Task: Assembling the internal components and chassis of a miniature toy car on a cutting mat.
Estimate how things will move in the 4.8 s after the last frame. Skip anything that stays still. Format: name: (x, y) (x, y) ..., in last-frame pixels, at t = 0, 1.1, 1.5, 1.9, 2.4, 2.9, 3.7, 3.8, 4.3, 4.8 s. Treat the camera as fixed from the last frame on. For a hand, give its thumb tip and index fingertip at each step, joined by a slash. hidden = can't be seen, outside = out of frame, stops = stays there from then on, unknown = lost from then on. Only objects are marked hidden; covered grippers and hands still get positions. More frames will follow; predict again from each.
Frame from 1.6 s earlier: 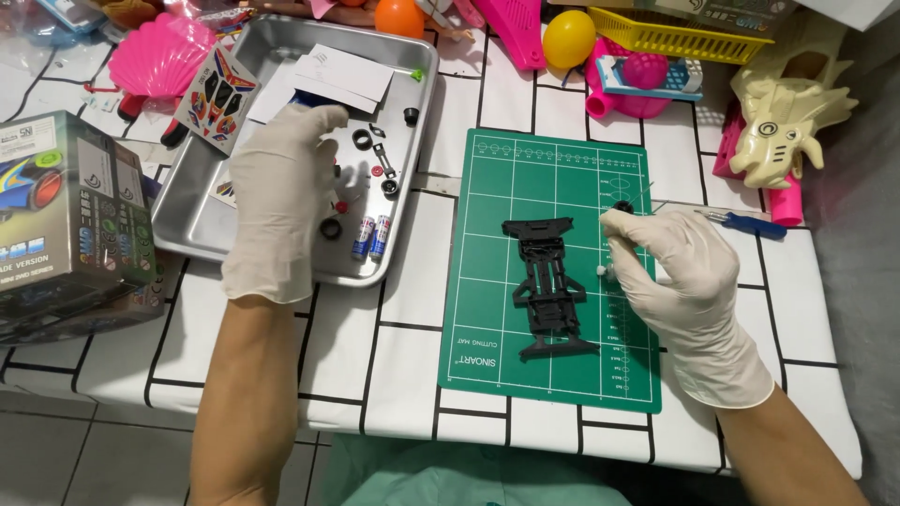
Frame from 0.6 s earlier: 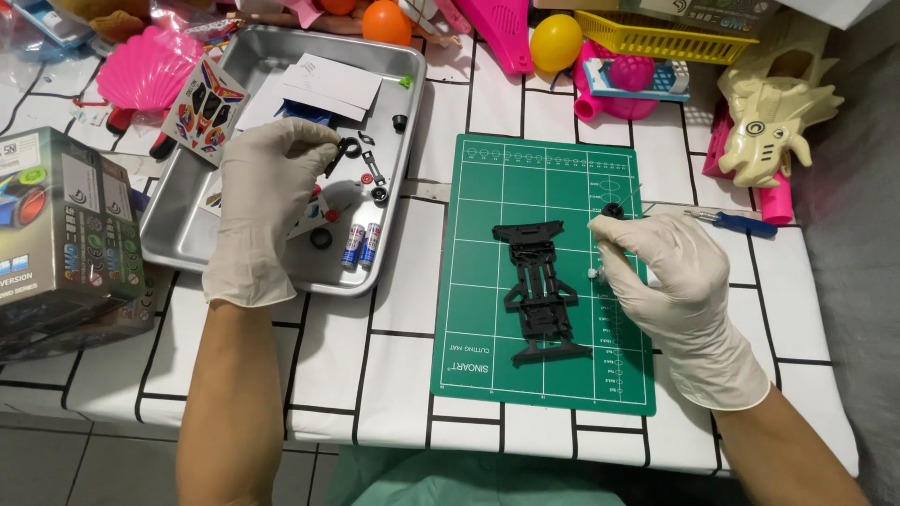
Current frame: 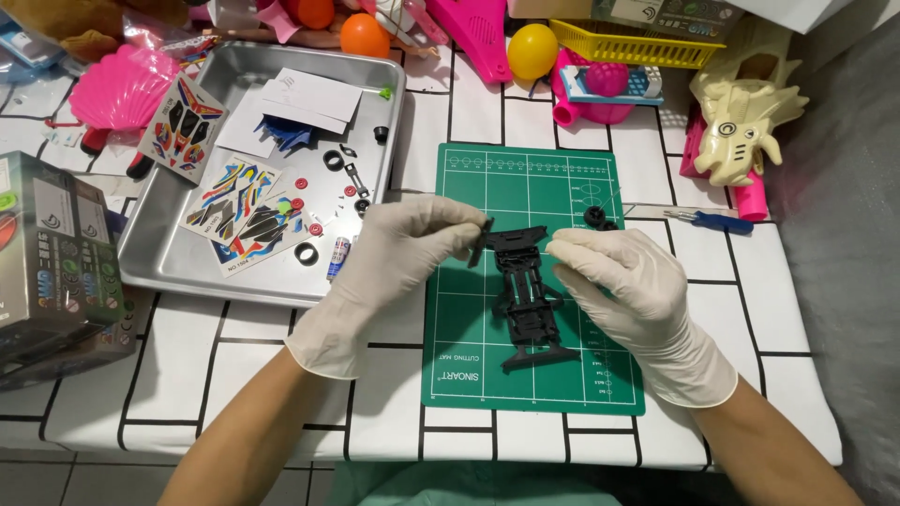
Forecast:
small black plastic cover piece: (480, 243) (527, 259) (482, 257) (448, 256) (503, 262) (527, 260) (516, 252) stops
left hand: (476, 235)/(482, 220) (539, 253)/(543, 251) (488, 224)/(495, 210) (441, 279)/(440, 239) (481, 281)/(492, 254) (523, 277)/(523, 251) (499, 287)/(492, 212) (500, 285)/(493, 210) (500, 280)/(501, 210) (503, 281)/(511, 240)
right hand: (559, 253)/(549, 244) (554, 249)/(547, 250) (550, 234)/(540, 238) (557, 236)/(545, 240) (533, 256)/(521, 260) (549, 265)/(532, 264) (543, 245)/(532, 248) (540, 247)/(531, 249) (538, 250)/(532, 252) (535, 253)/(529, 255)

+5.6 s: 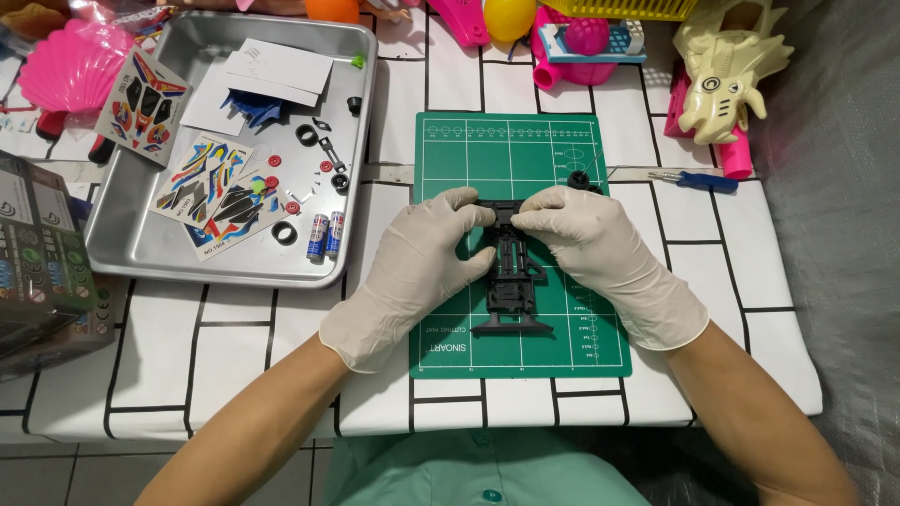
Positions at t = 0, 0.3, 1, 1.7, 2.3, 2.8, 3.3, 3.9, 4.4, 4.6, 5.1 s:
left hand: (488, 251)/(491, 219) (488, 249)/(493, 218) (492, 248)/(495, 218) (492, 249)/(496, 215) (489, 250)/(499, 212) (488, 250)/(495, 216) (488, 248)/(495, 207) (491, 248)/(496, 206) (491, 248)/(496, 206) (489, 244)/(494, 200) (366, 154)/(375, 145)
right hand: (522, 221)/(513, 223) (522, 220)/(514, 223) (527, 218)/(510, 223) (528, 218)/(513, 224) (537, 221)/(516, 224) (559, 231)/(523, 232) (558, 227)/(524, 226) (519, 233)/(507, 214) (523, 231)/(510, 212) (530, 225)/(514, 206) (558, 215)/(536, 193)

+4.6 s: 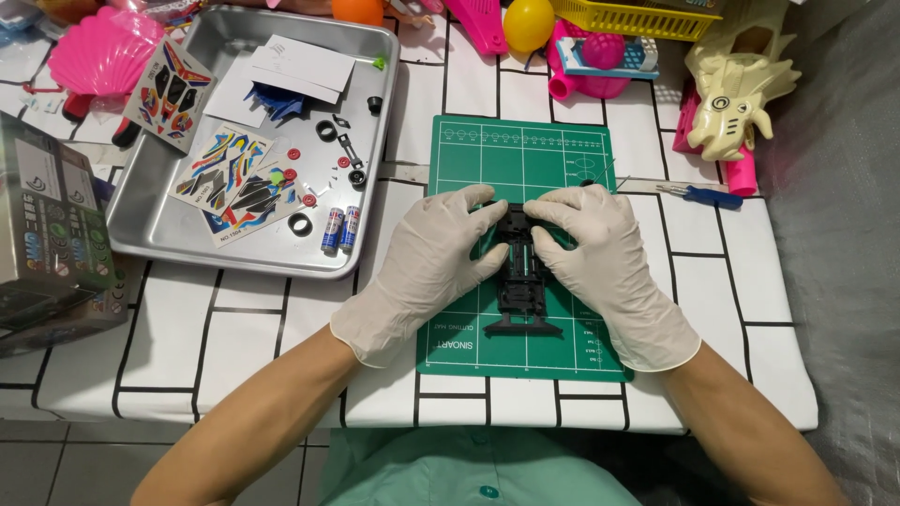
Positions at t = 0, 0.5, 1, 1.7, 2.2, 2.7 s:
tiny metal screw: hidden hidden hidden hidden (468, 236) (506, 252)
left hand: (500, 244)/(508, 201) (388, 149)/(398, 141) (325, 180)/(337, 172) (344, 162)/(345, 151) (470, 222)/(476, 216) (502, 254)/(508, 259)
right hand: (541, 227)/(526, 208) (569, 218)/(550, 196) (577, 214)/(558, 194) (575, 215)/(559, 194) (525, 245)/(509, 249) (514, 252)/(507, 257)

